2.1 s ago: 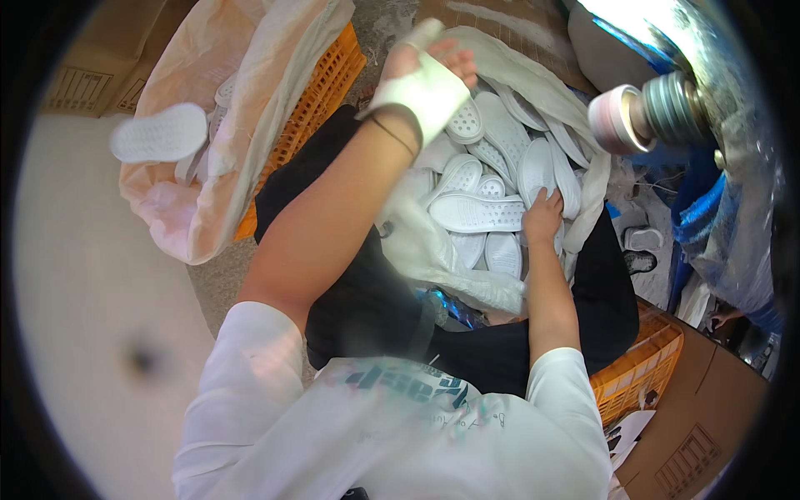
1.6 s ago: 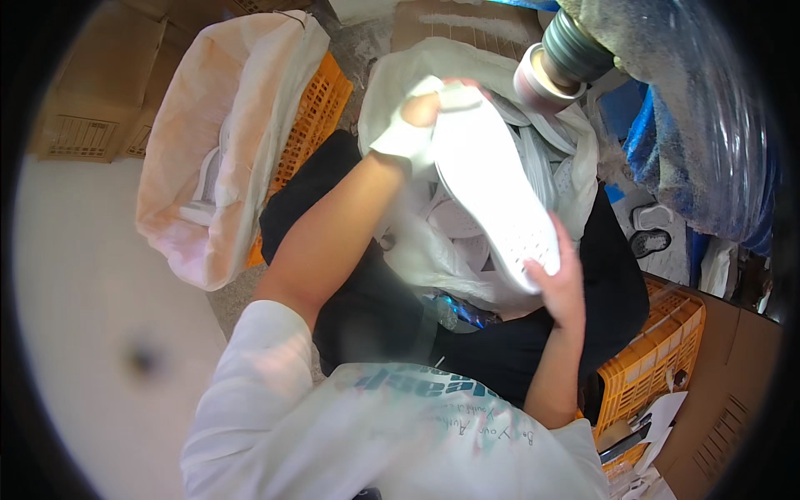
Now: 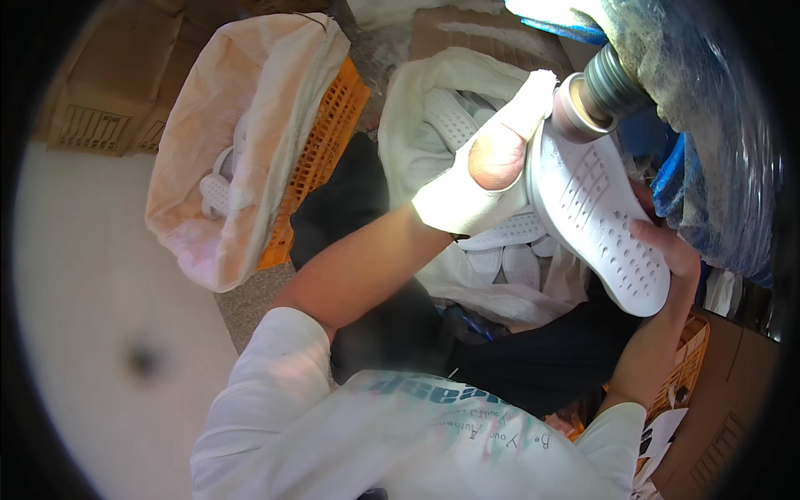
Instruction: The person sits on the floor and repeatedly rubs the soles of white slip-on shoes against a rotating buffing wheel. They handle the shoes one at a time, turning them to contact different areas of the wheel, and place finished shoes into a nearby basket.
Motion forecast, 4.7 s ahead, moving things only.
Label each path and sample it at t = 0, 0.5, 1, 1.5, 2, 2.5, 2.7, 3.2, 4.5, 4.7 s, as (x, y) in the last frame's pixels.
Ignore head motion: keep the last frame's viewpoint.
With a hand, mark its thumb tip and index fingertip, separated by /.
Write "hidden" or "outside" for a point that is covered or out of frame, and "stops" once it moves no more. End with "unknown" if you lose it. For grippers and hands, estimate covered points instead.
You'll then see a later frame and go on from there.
white shoe sole: (596, 210) (598, 213) (597, 188) (593, 211) (578, 161) (614, 125) (623, 155) (574, 198) (519, 89) (519, 170)
left hand: (540, 91)/(577, 92) (507, 79)/(583, 108) (535, 71)/(580, 72) (562, 102)/(577, 81) (554, 114)/(541, 66) (559, 79)/(567, 55) (552, 83)/(564, 69) (573, 116)/(588, 102) (478, 50)/(494, 52) (468, 76)/(490, 76)
right hand: (639, 220)/(631, 182) (643, 233)/(648, 205) (642, 226)/(623, 197) (636, 201)/(627, 179) (627, 114)/(621, 108) (651, 132)/(649, 120) (674, 227)/(679, 210) (595, 321)/(608, 258) (590, 174)/(581, 135) (563, 285)/(588, 231)

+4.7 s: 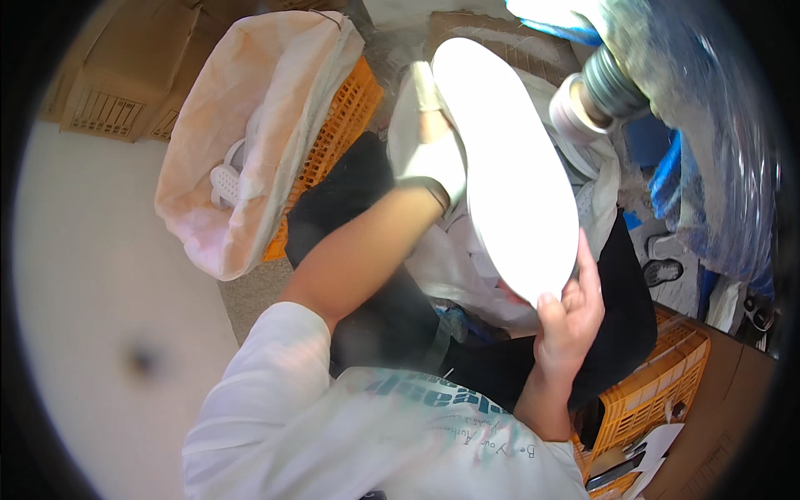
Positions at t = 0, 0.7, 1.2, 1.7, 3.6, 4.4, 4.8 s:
white shoe sole: (510, 172) (546, 121) (198, 135) (222, 155) stops
white shoe sole: hidden hidden (557, 186) (545, 255) (596, 221) (605, 221) (600, 214)
left hand: (459, 79)/(483, 78) (454, 38)/(498, 42) (409, 31)/(444, 36) (529, 156)/(535, 151) (535, 103)/(583, 106) (518, 65)/(610, 94) (520, 77)/(575, 75)
right hand: (544, 290)/(577, 237) (616, 248)/(598, 193) (548, 210)/(576, 199) (576, 295)/(561, 271) (642, 253)/(635, 226) (659, 258)/(650, 237) (640, 236)/(625, 214)

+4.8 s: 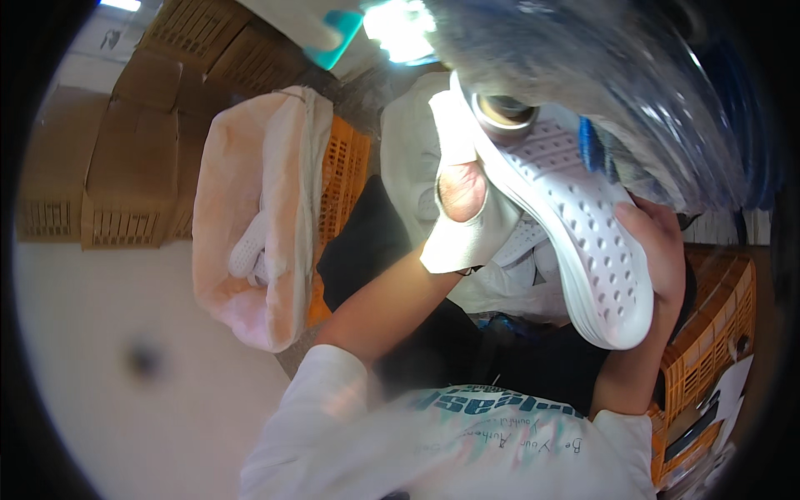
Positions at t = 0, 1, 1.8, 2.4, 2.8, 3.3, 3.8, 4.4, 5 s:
white shoe sole: (569, 212) (474, 144) (517, 165) (449, 109) (441, 104) (539, 213) (436, 142) (246, 260) (246, 260)
white shoe sole: hidden hidden hidden hidden hidden hidden hidden (515, 194) (552, 189)
left hand: (451, 127)/(502, 94) (489, 99)/(493, 66) (467, 102)/(490, 77) (390, 71)/(414, 55) (389, 93)/(407, 81) (456, 103)/(492, 85) (362, 96)/(389, 75) (459, 128)/(461, 131) (405, 110)/(457, 96)
right hand: (617, 214)/(601, 196) (635, 102)/(625, 87) (599, 261)/(596, 200) (551, 157)/(539, 120) (518, 165)/(519, 123) (643, 331)/(647, 265) (575, 179)/(554, 158) (554, 212)/(555, 205) (641, 240)/(638, 216)

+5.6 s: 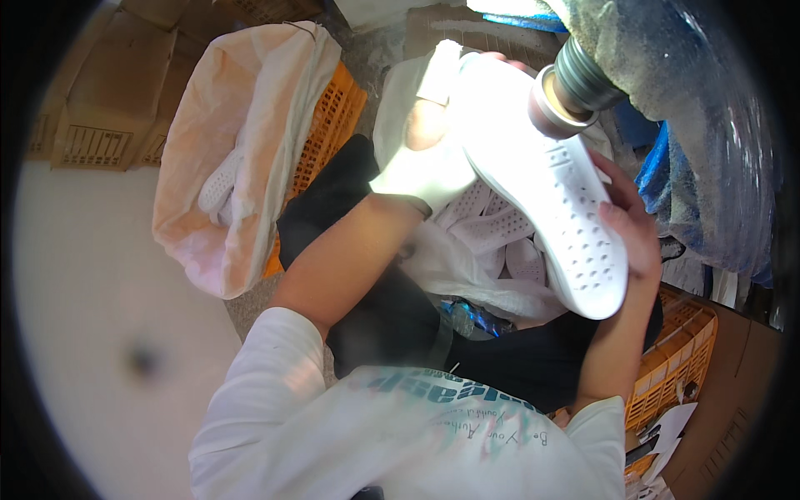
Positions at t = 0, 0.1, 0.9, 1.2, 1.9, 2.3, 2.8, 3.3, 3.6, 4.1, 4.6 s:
white shoe sole: (546, 185) (577, 189) (589, 201) (603, 206) (581, 206) (549, 157) (568, 118) (568, 204) (554, 179) (510, 77) (477, 60)
left hand: (478, 78)/(506, 66) (516, 112)/(539, 87) (502, 69)/(568, 78) (495, 70)/(583, 88) (513, 80)/(590, 109) (501, 84)/(572, 105) (491, 55)/(559, 67) (512, 89)/(569, 93) (505, 77)/(558, 85) (450, 16)/(490, 17) (424, 22)/(451, 22)
right hand: (606, 211)/(590, 166) (635, 189)/(625, 158) (644, 222)/(634, 198) (670, 237)/(665, 215) (637, 226)/(616, 206) (624, 127)/(595, 105) (661, 119)/(640, 82) (575, 332)/(597, 286) (583, 295)/(598, 234) (598, 171)/(590, 129) (553, 145)/(553, 108)

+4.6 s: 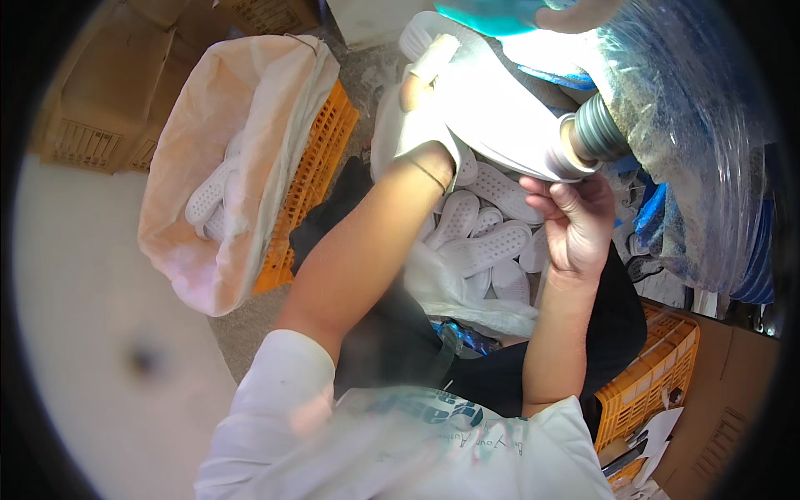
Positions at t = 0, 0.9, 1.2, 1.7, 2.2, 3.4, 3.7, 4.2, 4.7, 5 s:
white shoe sole: (495, 100) (448, 161) (352, 143) (332, 121) (216, 189) stops
white shoe sole: (485, 247) (499, 246) (502, 246) (503, 245) (535, 203) (583, 229) (596, 232) (585, 235) (596, 232) (589, 241)
left hand: (438, 52)/(463, 53) (380, 85)/(451, 78) (263, 63)/(352, 23) (241, 68)/(286, 34) (476, 96)/(508, 98) (514, 116)/(566, 129) (515, 116)/(579, 129) (548, 147)/(568, 120) (542, 128)/(585, 118) (547, 135)/(581, 131)
right hand: (555, 182)/(555, 145) (538, 236)/(531, 218) (519, 245)/(534, 223) (545, 228)/(555, 209) (581, 296)/(599, 266) (644, 254)/(653, 227) (655, 252)/(657, 227) (639, 268)/(632, 244) (643, 263)/(628, 241) (636, 277)/(615, 242)

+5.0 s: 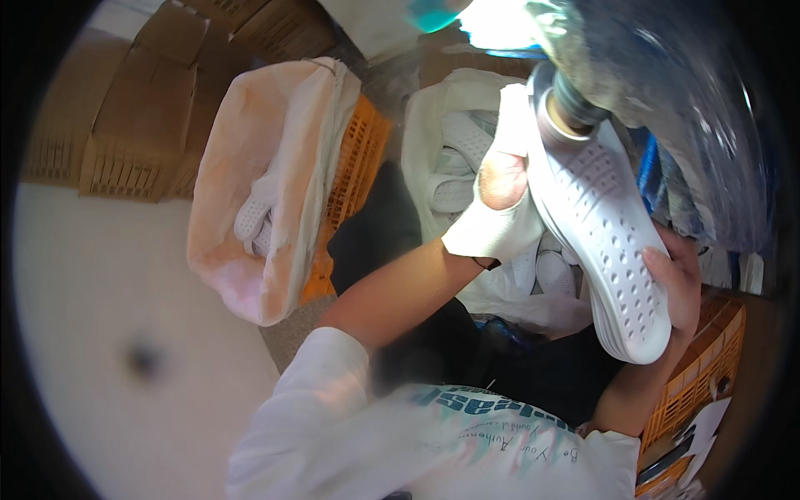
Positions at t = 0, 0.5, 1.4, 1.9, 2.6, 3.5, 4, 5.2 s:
white shoe sole: (599, 219) (568, 200) (610, 170) (561, 186) (498, 89) (581, 235) (511, 126) hidden
left hand: (530, 116)/(565, 104) (504, 164)/(531, 147) (510, 99)/(539, 82) (524, 114)/(567, 102) (460, 67)/(468, 59) (505, 105)/(527, 102) (418, 71)/(441, 64) (581, 282)/(594, 246)
right hand: (654, 251)/(632, 217) (610, 175)/(608, 159) (686, 258)/(698, 235) (592, 311)/(609, 246) (585, 169)/(580, 125) (622, 389)/(645, 313) (584, 200)/(566, 174) (602, 255)/(601, 242)

